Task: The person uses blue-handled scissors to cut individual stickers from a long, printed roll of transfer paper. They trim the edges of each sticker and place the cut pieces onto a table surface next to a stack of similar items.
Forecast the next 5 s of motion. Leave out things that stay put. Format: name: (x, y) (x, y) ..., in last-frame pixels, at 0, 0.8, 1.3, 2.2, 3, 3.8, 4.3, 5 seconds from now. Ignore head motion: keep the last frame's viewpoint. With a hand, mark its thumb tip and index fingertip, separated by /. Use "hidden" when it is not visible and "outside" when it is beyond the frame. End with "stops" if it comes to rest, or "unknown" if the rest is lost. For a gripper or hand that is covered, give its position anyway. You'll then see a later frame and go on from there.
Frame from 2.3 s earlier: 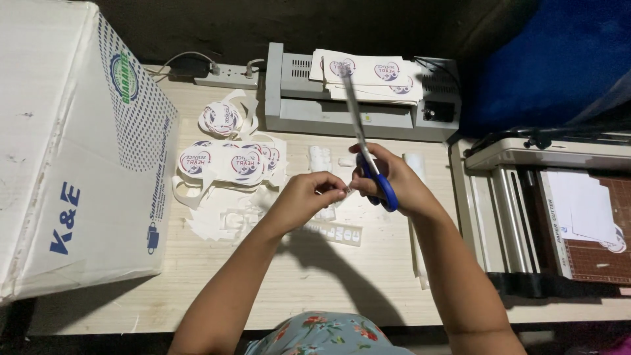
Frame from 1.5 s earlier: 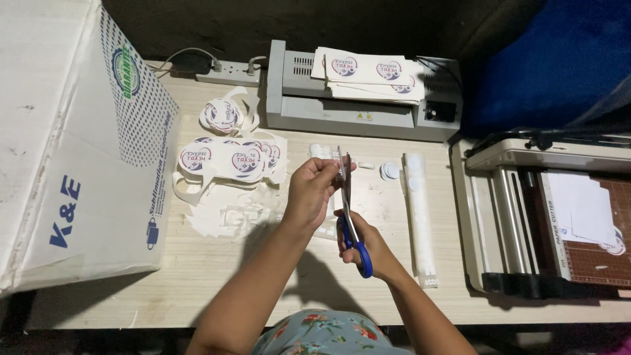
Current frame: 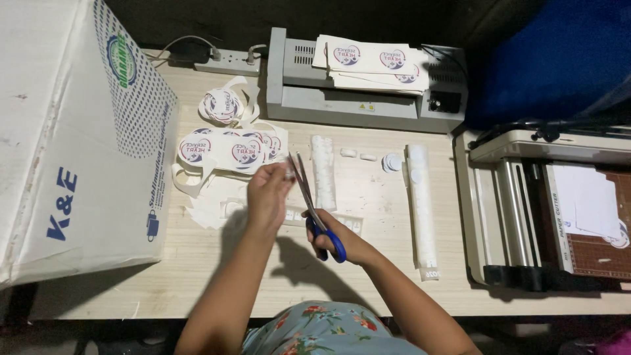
blue-handled scissors: (313, 210) (391, 164) (395, 176) (371, 201) (372, 194) (387, 173) (373, 135) (342, 191)
translucent transfer strip with white letters: (296, 217) (296, 217) (296, 217) (296, 217) (310, 201) (320, 184) (317, 162) (306, 132)
small translucent sticker piece: (290, 175) (364, 183) (367, 157) stops
left hand: (283, 167)/(283, 168) (360, 185)/(360, 186) (363, 159)/(364, 160) (353, 198)/(349, 189) (338, 254)/(336, 244) (303, 175)/(312, 172) (318, 160)/(320, 151) (318, 133)/(319, 129)
right hand: (314, 241)/(304, 216) (368, 181)/(375, 165) (377, 182)/(388, 177) (362, 218)/(372, 203) (359, 214)/(364, 194) (363, 190)/(372, 173) (350, 162)/(360, 136) (331, 232)/(326, 181)

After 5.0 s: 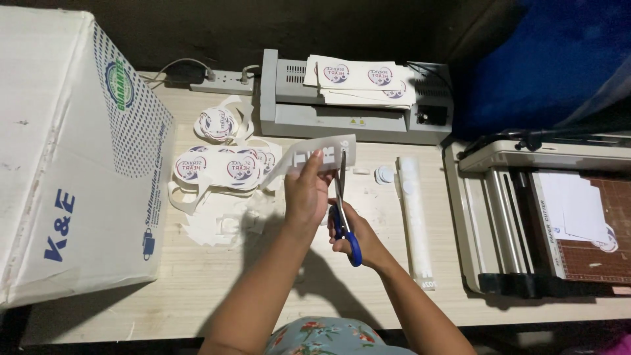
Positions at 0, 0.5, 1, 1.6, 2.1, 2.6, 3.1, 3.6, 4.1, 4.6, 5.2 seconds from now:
blue-handled scissors: (341, 209) (341, 211) (347, 212) (346, 237) (374, 186) (398, 184) (390, 178) (365, 211) (355, 223) (351, 223) (350, 221)
translucent transfer strip with white letters: (306, 156) (301, 168) (314, 182) (310, 168) (342, 201) (318, 233) (333, 253) stops
small translucent sticker piece: hidden hidden hidden hidden (349, 205) (369, 196) (363, 196) (342, 178) (347, 177) (343, 178) (345, 189)
left hand: (317, 155)/(318, 151) (317, 161)/(318, 157) (331, 173)/(333, 169) (316, 162)/(313, 153) (340, 198)/(338, 193) (332, 228)/(331, 233) (345, 220)/(350, 226) (336, 177)/(335, 183) (343, 174)/(343, 179) (339, 174)/(343, 177) (343, 184)/(344, 187)
right hand: (332, 250)/(326, 200) (326, 247)/(327, 212) (335, 244)/(334, 216) (353, 269)/(333, 241) (354, 204)/(364, 185) (376, 194)/(386, 179) (368, 194)/(377, 177) (357, 237)/(353, 207) (353, 261)/(340, 224) (344, 253)/(338, 229) (339, 246)/(338, 225)

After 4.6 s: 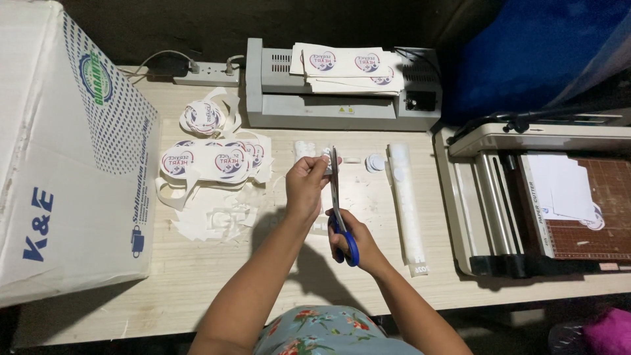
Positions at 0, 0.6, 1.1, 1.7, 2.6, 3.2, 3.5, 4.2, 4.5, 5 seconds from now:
blue-handled scissors: (337, 207) (336, 205) (318, 216) (341, 188) (362, 168) (322, 203) (313, 207) (312, 198) (335, 179) (325, 219)
small translucent sticker piece: (327, 163) (330, 174) (293, 177) (299, 192) (330, 180) (297, 166) (286, 172) (286, 194) (306, 191) (315, 175)
left hand: (324, 158)/(327, 161) (328, 169)/(329, 172) (285, 170)/(288, 172) (297, 185)/(299, 182) (335, 180)/(336, 178) (304, 162)/(301, 164) (293, 167)/(288, 169) (286, 197)/(287, 192) (306, 190)/(307, 190) (311, 173)/(311, 173)
right hand: (330, 237)/(325, 215) (326, 230)/(325, 211) (313, 241)/(309, 225) (326, 210)/(329, 193) (342, 189)/(349, 168) (321, 235)/(310, 209) (306, 235)/(303, 215) (303, 220)/(297, 207) (317, 201)/(323, 179) (325, 259)/(312, 218)

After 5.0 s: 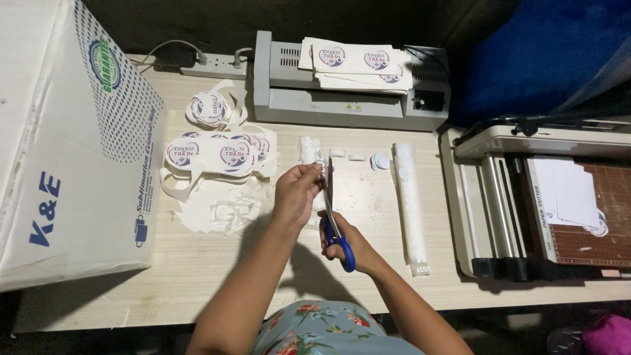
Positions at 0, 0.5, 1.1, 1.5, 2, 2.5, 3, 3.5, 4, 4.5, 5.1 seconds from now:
blue-handled scissors: (330, 215) (329, 212) (326, 209) (305, 212) (325, 184) (359, 161) (328, 206) (319, 207) (292, 226) (347, 178) (369, 170)
small translucent sticker piece: (321, 171) (320, 170) (319, 175) (294, 181) (291, 187) (324, 184) (309, 165) (299, 170) (263, 197) (320, 193) (342, 179)
left hand: (318, 168)/(317, 168) (315, 166)/(317, 166) (314, 169)/(315, 171) (290, 177)/(290, 179) (290, 187)/(291, 183) (327, 188)/(327, 183) (312, 165)/(311, 166) (303, 165)/(301, 169) (267, 196)/(267, 198) (323, 200)/(325, 192) (343, 177)/(341, 177)
right hand: (330, 254)/(317, 213) (323, 244)/(316, 215) (322, 237)/(314, 215) (297, 240)/(298, 223) (311, 208)/(309, 187) (339, 181)/(342, 163) (333, 241)/(315, 209) (315, 236)/(307, 214) (290, 246)/(288, 239) (330, 198)/(336, 179) (347, 178)/(357, 171)

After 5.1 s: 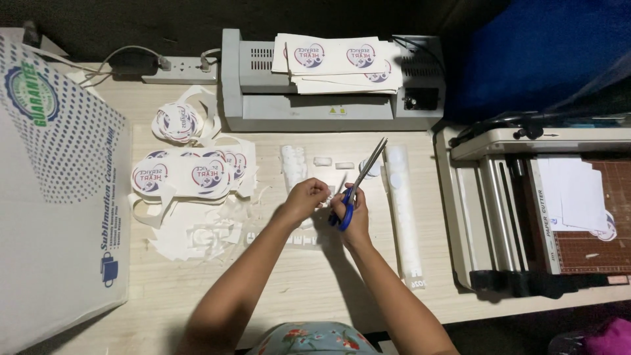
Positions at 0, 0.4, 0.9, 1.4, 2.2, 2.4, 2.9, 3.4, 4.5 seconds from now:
blue-handled scissors: (357, 185) (363, 185) (366, 185) (353, 203) (328, 223) (336, 214) (324, 207) (326, 209) (304, 245)
translucent transfer strip with white letters: (294, 239) (294, 239) (294, 239) (294, 239) (283, 232) (294, 225) (293, 198) (284, 152) (279, 124)
small translucent sticker piece: (327, 197) (327, 154) (329, 153) (320, 155) stops
left hand: (329, 192)/(328, 191) (323, 157)/(325, 156) (326, 162)/(327, 152) (315, 215)/(313, 196) (285, 243)/(287, 229) (269, 225)/(272, 216) (289, 210)/(292, 210) (286, 192)/(281, 210) (282, 179)/(277, 194)
right hand: (333, 197)/(344, 185) (343, 195)/(352, 186) (346, 193)/(354, 187) (339, 218)/(350, 199) (319, 245)/(327, 220) (320, 242)/(325, 218) (304, 234)/(312, 207) (310, 237)/(316, 205) (294, 280)/(294, 250)

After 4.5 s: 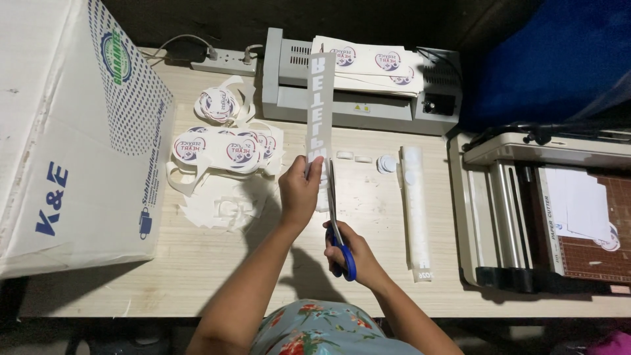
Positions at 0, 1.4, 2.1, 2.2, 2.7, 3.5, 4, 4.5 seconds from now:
blue-handled scissors: (333, 222) (348, 200) (348, 184) (344, 188) (329, 207) (332, 156) (361, 182) (362, 227)
translucent transfer strip with white letters: (320, 116) (338, 146) (340, 158) (336, 163) (319, 199) (288, 216) (286, 199) (288, 183)
left hand: (321, 160)/(314, 174) (337, 177)/(329, 193) (337, 187)/(325, 200) (334, 193)/(325, 204) (316, 228)/(314, 234) (270, 242)/(273, 244) (324, 204)/(328, 197) (336, 181)/(337, 169)
right hand: (324, 249)/(323, 228) (344, 226)/(334, 210) (342, 209)/(330, 197) (338, 208)/(329, 196) (316, 221)/(316, 208) (313, 183)/(317, 161) (339, 195)/(342, 180) (370, 272)/(344, 224)

